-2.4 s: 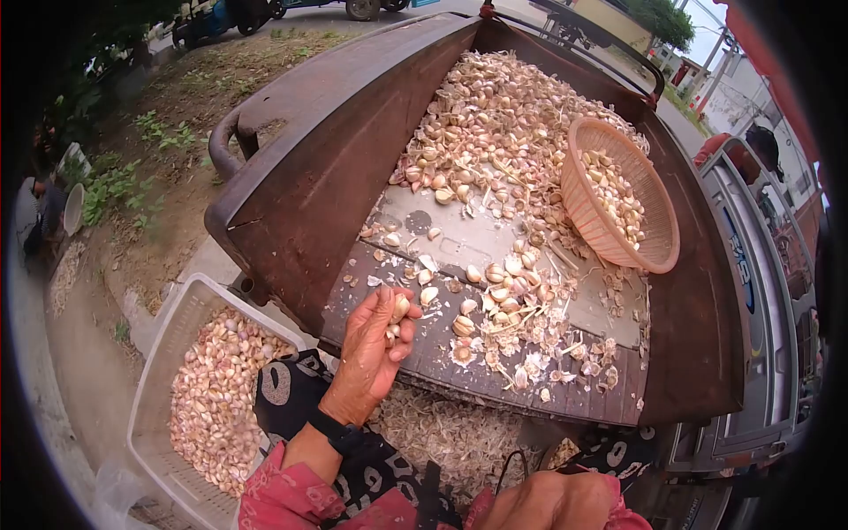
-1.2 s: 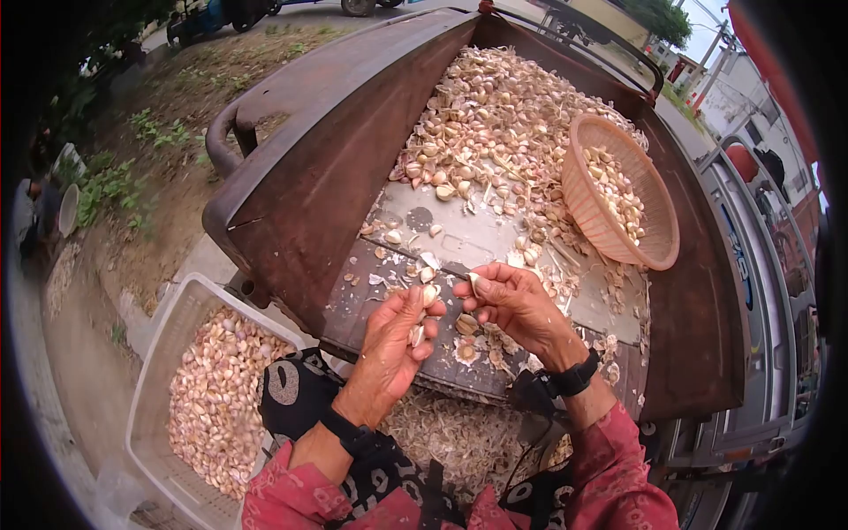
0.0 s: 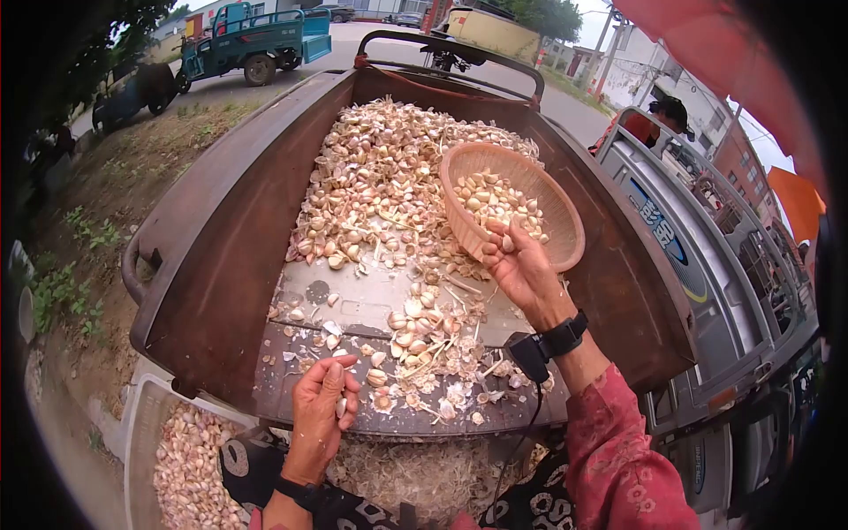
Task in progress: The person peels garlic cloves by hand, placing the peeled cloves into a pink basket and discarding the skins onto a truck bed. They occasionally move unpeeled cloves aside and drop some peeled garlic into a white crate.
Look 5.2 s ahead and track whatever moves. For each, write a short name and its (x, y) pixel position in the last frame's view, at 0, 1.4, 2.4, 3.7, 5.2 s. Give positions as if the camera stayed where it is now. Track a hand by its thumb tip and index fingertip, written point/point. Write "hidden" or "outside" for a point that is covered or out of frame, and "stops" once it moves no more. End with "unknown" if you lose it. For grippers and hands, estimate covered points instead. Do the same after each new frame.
handful of garlic cloves: (341, 405) (335, 383) hidden (442, 467) (368, 526)
garlic bulb piece: hidden hidden hidden (467, 450) (400, 501)
left hand: (337, 364)/(353, 360) (343, 360)/(347, 360) (348, 368)/(334, 364) (464, 457)/(453, 435) (386, 520)/(391, 492)
right hand: (508, 224)/(490, 228) outside (384, 384)/(383, 369) (476, 457)/(471, 437) (422, 498)/(405, 481)

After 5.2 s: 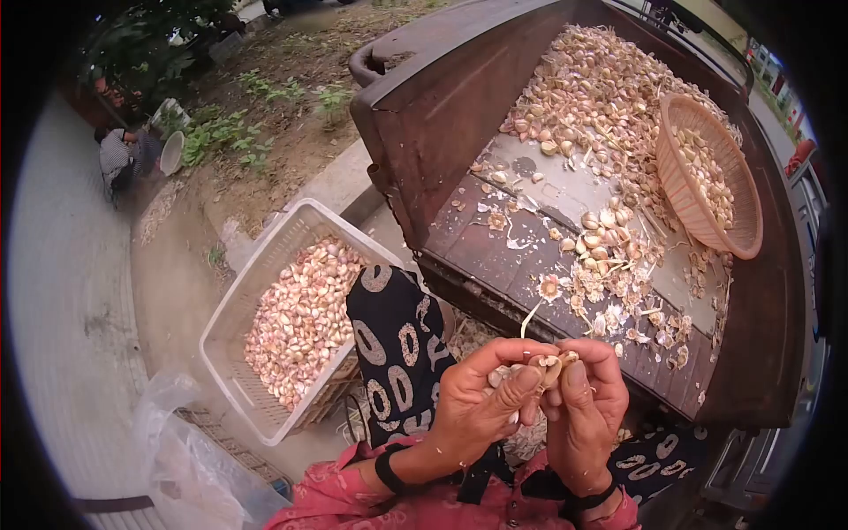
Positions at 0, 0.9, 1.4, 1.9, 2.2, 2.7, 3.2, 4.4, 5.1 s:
handful of garlic cloves: (504, 379) (203, 321) hidden hidden hidden hidden hidden hidden hidden
handful of garlic cloves: hidden hidden hidden hidden hidden (543, 245) (544, 241) hidden (561, 263)
left hand: (530, 377)/(547, 353) (219, 324)/(203, 302) (410, 291)/(411, 266) (571, 244)/(575, 233) (568, 248)/(572, 234) (540, 212)/(560, 233) (538, 202)/(567, 220) outside (564, 232)/(579, 238)
right hand: (573, 372)/(563, 349) (268, 302)/(262, 264) (597, 244)/(590, 233) (599, 252)/(605, 245) (607, 257)/(616, 252) (583, 254)/(591, 247) (609, 192)/(607, 182) outside (605, 255)/(607, 239)

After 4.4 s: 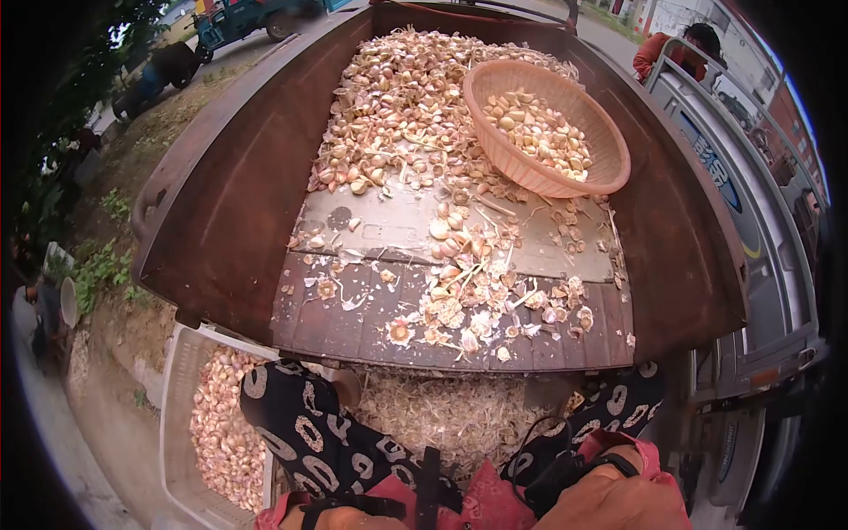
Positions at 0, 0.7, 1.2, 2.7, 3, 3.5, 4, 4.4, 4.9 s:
handful of garlic cloves: hidden (388, 311) (374, 312) (401, 303) (373, 296) (383, 307) (375, 318) (394, 299) (387, 302)
garlic clove: hidden hidden hidden hidden (472, 461) (476, 250) hidden hidden hidden
left hand: outside (379, 280)/(398, 277) (365, 277)/(383, 276) (421, 307)/(415, 296) (407, 289)/(403, 286) (420, 306)/(419, 287) (383, 292)/(397, 281) (425, 291)/(420, 266) (413, 284)/(415, 290)
right hand: outside (417, 293)/(409, 277) (448, 288)/(458, 279) outside (494, 457)/(445, 438) (489, 238)/(472, 240) (459, 243)/(476, 232) (443, 274)/(439, 283) (419, 280)/(421, 295)

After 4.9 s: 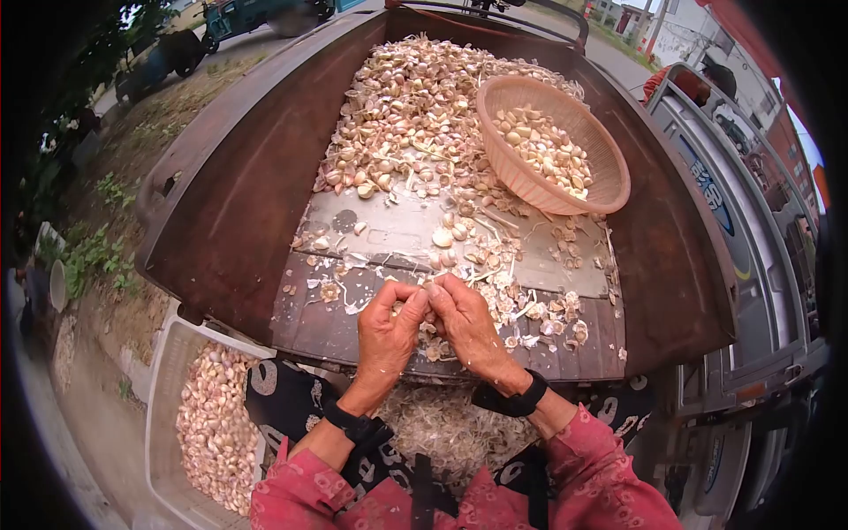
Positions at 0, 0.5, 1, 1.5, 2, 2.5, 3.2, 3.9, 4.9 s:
handful of garlic cloves: (397, 308) (390, 311) (403, 307) (402, 305) (390, 298) (386, 303) (379, 312) (447, 360) (472, 429)
unpeeled garlic piece: hidden hidden hidden hidden (409, 299) (411, 302) (452, 325) (494, 348) (514, 405)
left hand: (424, 291)/(424, 297) (381, 280)/(400, 286) (397, 276)/(418, 276) (396, 278)/(414, 273) (381, 272)/(383, 262) (378, 273)/(382, 261) (371, 277)/(385, 276) (478, 360)/(478, 335) (507, 413)/(505, 396)
right hand: (429, 288)/(429, 302) (493, 272)/(482, 248) (473, 263)/(473, 252) (456, 261)/(452, 246) (394, 302)/(405, 291) (393, 307)/(400, 291) outside (502, 325)/(475, 316) (516, 382)/(504, 378)

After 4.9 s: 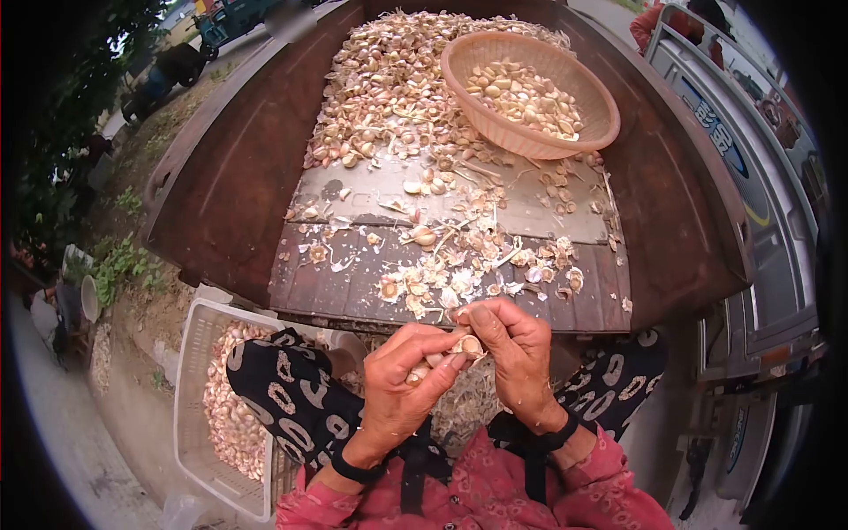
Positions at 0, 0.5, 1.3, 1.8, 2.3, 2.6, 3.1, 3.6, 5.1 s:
handful of garlic cloves: (421, 370) (400, 382) (348, 409) (190, 394) hidden hidden hidden hidden hidden
handful of garlic cloves: hidden hidden hidden hidden hidden (368, 296) (379, 265) (373, 273) (355, 249)
unpeeled garlic piece: (468, 347) (442, 362) (377, 395) hidden hidden hidden hidden hidden hidden
left hand: (459, 355)/(456, 336) outside/(472, 523) (371, 425)/(360, 368) (174, 386)/(175, 368) (231, 346)/(253, 328) (347, 267)/(380, 266) (363, 241)/(390, 244) (357, 237)/(386, 240) (370, 237)/(379, 233)
right hand: (467, 321)/(457, 317) outside/(523, 524) (404, 409)/(391, 386) (414, 252)/(404, 235) (414, 241)/(420, 243) (419, 234)/(418, 224) (411, 212)/(401, 206) (381, 220)/(377, 215) (386, 234)/(384, 224)

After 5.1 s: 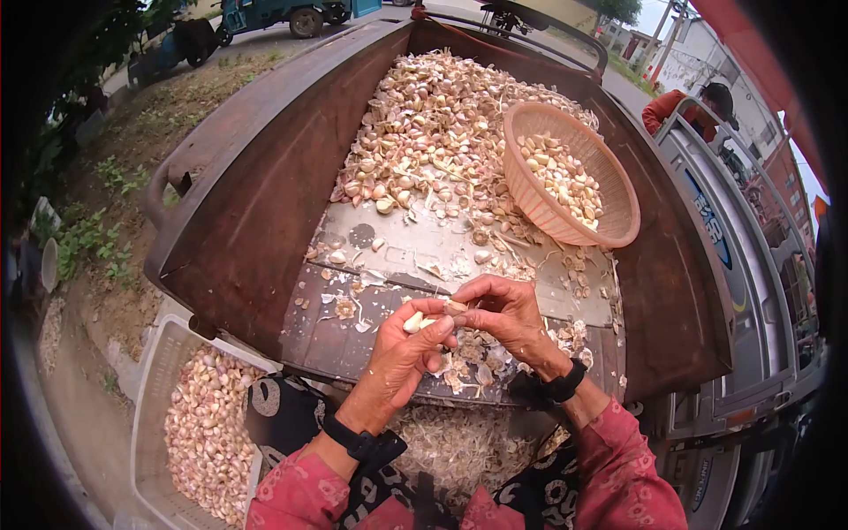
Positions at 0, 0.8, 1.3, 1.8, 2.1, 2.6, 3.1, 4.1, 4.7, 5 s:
handful of garlic cloves: (419, 323) (406, 329) (410, 325) (420, 324) (428, 328) (444, 332) (431, 345) (340, 329) (325, 336) (329, 334)
left hand: (442, 315)/(445, 309) (398, 305)/(412, 307) (395, 296)/(421, 302) (401, 296)/(430, 304) (409, 300)/(440, 309) (416, 300)/(455, 311) (422, 313)/(452, 312) (340, 300)/(353, 293) (315, 299)/(328, 289) (332, 304)/(336, 288)
right hand: (459, 315)/(456, 302) (475, 287)/(467, 281) outside outside outside (467, 391)/(449, 367) (454, 328)/(446, 313) (352, 172)/(358, 153) (453, 332)/(436, 288) (422, 254)/(426, 247)

